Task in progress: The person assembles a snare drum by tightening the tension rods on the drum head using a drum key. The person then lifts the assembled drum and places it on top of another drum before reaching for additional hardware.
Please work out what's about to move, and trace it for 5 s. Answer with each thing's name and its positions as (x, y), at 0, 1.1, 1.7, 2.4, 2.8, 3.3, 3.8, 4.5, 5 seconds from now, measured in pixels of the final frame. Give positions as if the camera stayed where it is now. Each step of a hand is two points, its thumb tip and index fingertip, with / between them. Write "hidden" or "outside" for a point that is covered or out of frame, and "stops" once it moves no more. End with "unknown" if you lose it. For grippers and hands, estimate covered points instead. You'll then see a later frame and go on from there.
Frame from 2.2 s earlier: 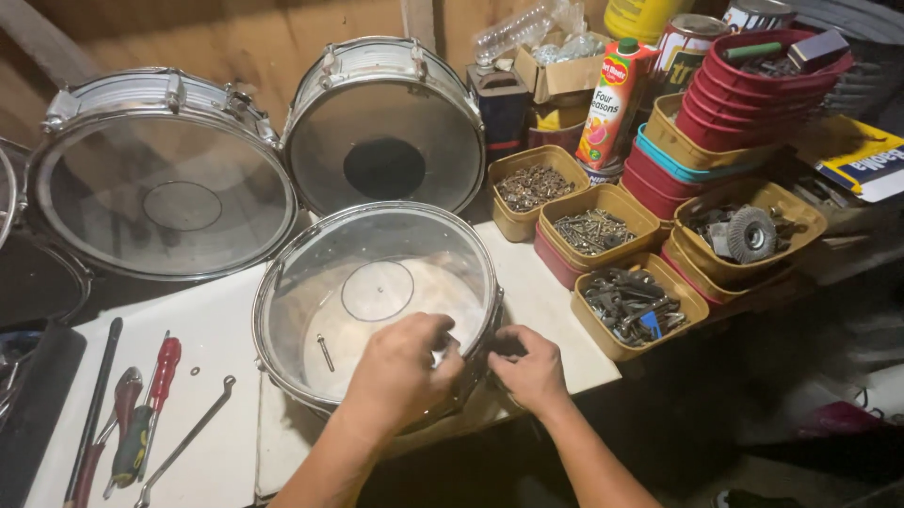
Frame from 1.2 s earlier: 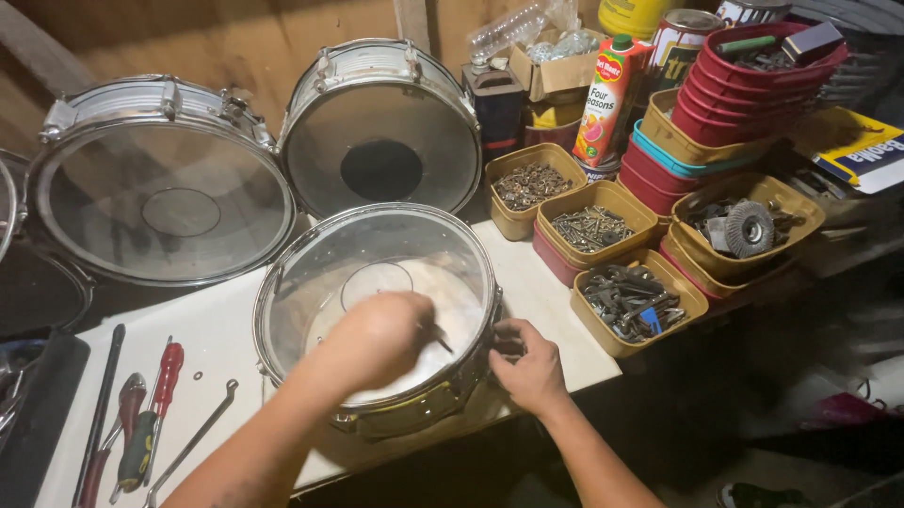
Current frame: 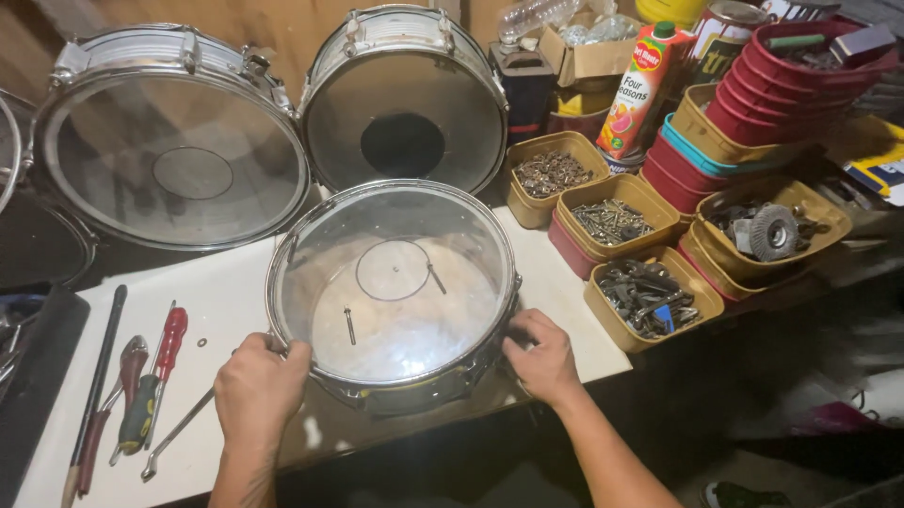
metal tension rod: (349, 326) (309, 317) (321, 322) (359, 305) stops
metal tension rod: (436, 278) (411, 279) (399, 286) stops
small dark metal bit: hidden hidden hidden (587, 352) (583, 303) stops
small black drum key: (520, 336) (508, 362) (515, 345) hidden hidden (543, 341) (518, 319) (514, 311) hidden
left hand: (293, 346)/(283, 361) (264, 303)/(250, 319) (475, 308)/(491, 282) (499, 288)/(510, 297) (507, 272)/(496, 277) (524, 299)/(493, 307) (511, 285)/(503, 291) (507, 284)/(495, 289) (520, 276)/(509, 287)
right hand: (507, 337)/(505, 330) (492, 365)/(496, 351) (501, 341)/(505, 335) (571, 353)/(577, 346) (576, 373)/(585, 362) (538, 344)/(531, 323) (504, 311)/(507, 318) (498, 313)/(499, 310) (506, 317)/(503, 312)

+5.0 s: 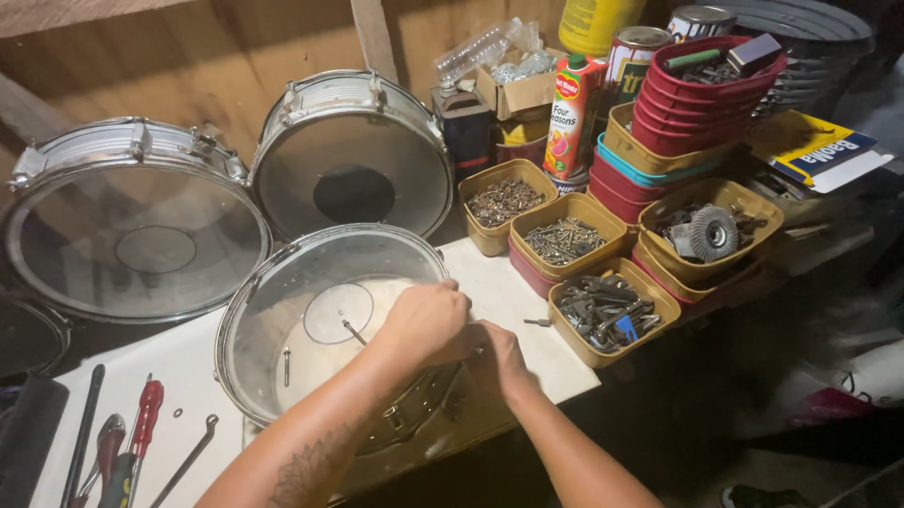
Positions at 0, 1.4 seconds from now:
chrome snare drum with clear head: (339, 336) (321, 348)
left hand: (461, 310)/(455, 321) (437, 358)/(437, 358)
right hand: (468, 348)/(464, 343) (447, 374)/(439, 375)

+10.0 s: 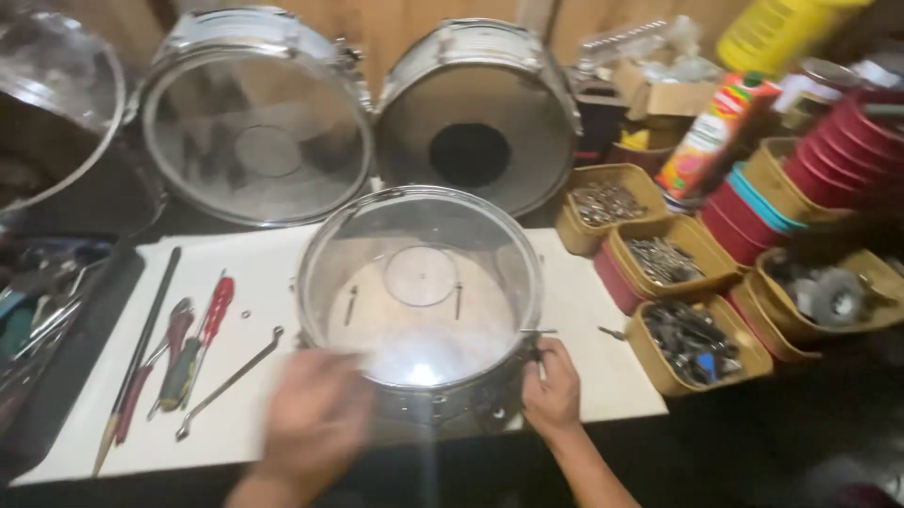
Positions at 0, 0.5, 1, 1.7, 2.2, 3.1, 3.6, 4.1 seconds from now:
small black drum key: (538, 360) (558, 370) (557, 365) (556, 368) (554, 368) (556, 366) (557, 365) (550, 357)
left hand: (357, 390)/(351, 367) (557, 345)/(536, 355) (562, 325)/(537, 328) (543, 339)/(541, 338) (576, 346)/(543, 360) (539, 339)/(542, 342) (545, 340)/(537, 341) (535, 267)/(533, 283)
right hand: (536, 360)/(530, 357) (537, 365)/(542, 366) (536, 358)/(537, 353) (547, 359)/(540, 355) (549, 354)/(544, 374) (543, 352)/(536, 353) (545, 368)/(538, 358) (540, 359)/(537, 345)

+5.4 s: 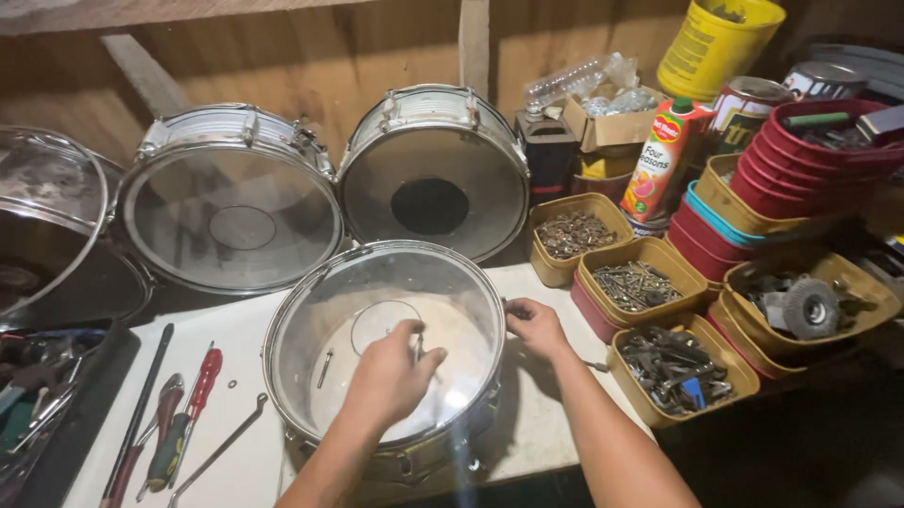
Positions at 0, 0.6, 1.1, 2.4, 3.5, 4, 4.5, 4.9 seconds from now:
chrome snare drum with clear head: (386, 357) (393, 362) (405, 358) (365, 358) (354, 368) stops
metal tension rod: (325, 368) (315, 348) (297, 337) (256, 368) (269, 365) stops
metal tension rod: (420, 346) (388, 369) (381, 367) (267, 373) (296, 382) stops
metal tension rod: (414, 353) (402, 393) (390, 385) hidden hidden hidden hidden hidden
small black drum key: (517, 312) (531, 374) (542, 393) (475, 420) (466, 435) stops
left hand: (439, 352)/(424, 337) (328, 377)/(319, 367) (302, 412)/(299, 425) (290, 471)/(269, 492) (406, 430)/(409, 419) (449, 424)/(441, 418) (443, 420)/(446, 416) (445, 416)/(450, 413)
right hand: (503, 317)/(502, 307) (521, 373)/(515, 364) (530, 393)/(529, 381) (465, 417)/(466, 414) (451, 432)/(456, 425) (454, 435)/(448, 429) (451, 432)/(445, 429) (451, 433)/(447, 437)

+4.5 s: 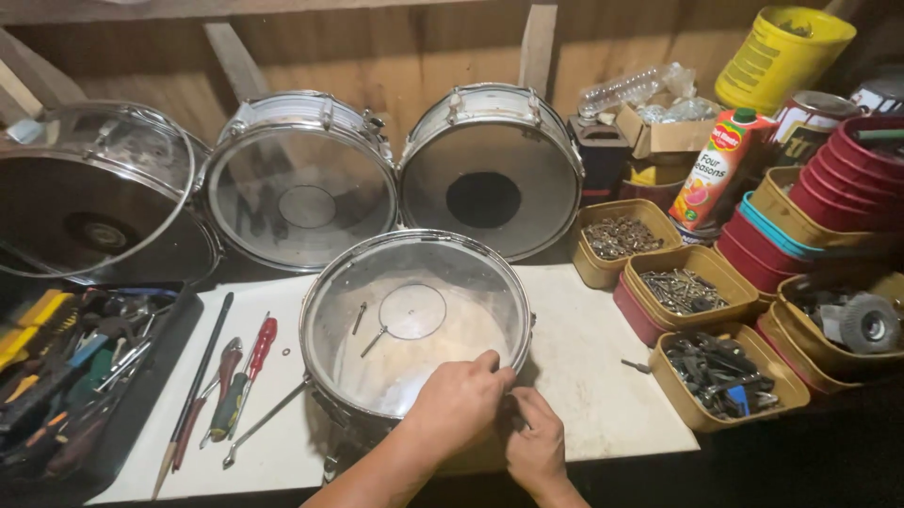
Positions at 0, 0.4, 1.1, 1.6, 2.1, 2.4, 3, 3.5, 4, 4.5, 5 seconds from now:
chrome snare drum with clear head: (415, 339) (415, 339) (415, 337) (414, 337) (414, 337) (411, 334) (414, 340) (419, 335) (439, 336) stops
metal tension rod: (359, 317) (359, 317) (359, 317) (359, 317) (359, 317) (359, 317) (366, 320) (367, 309) (381, 291) stops
metal tension rod: (373, 341) (373, 341) (373, 341) (373, 341) (373, 341) (373, 341) (362, 334) (363, 324) (375, 306) stops
metal tension rod: hidden hidden hidden hidden hidden hidden (448, 353) (500, 339) (524, 385) (504, 370) hidden
small black drum key: (514, 415) (517, 415) (510, 414) (513, 410) (511, 408) (558, 355) (546, 329) (553, 344) (569, 387) (567, 384) (571, 390)
left hand: (493, 395)/(496, 391) (494, 391)/(499, 389) (495, 396)/(492, 393) (497, 391)/(487, 390) (515, 387)/(478, 384) (517, 385)/(486, 381) (352, 324)/(342, 334) (303, 333)/(299, 352) (326, 303)/(323, 323) (426, 335)/(425, 328) (553, 365)/(553, 365)
right hand: (499, 407)/(493, 404) (499, 408)/(494, 413) (501, 412)/(491, 411) (510, 417)/(501, 410) (514, 411)/(501, 400) (543, 354)/(546, 343) (531, 336)/(529, 326) (537, 347)/(533, 343) (556, 389)/(553, 378) stops

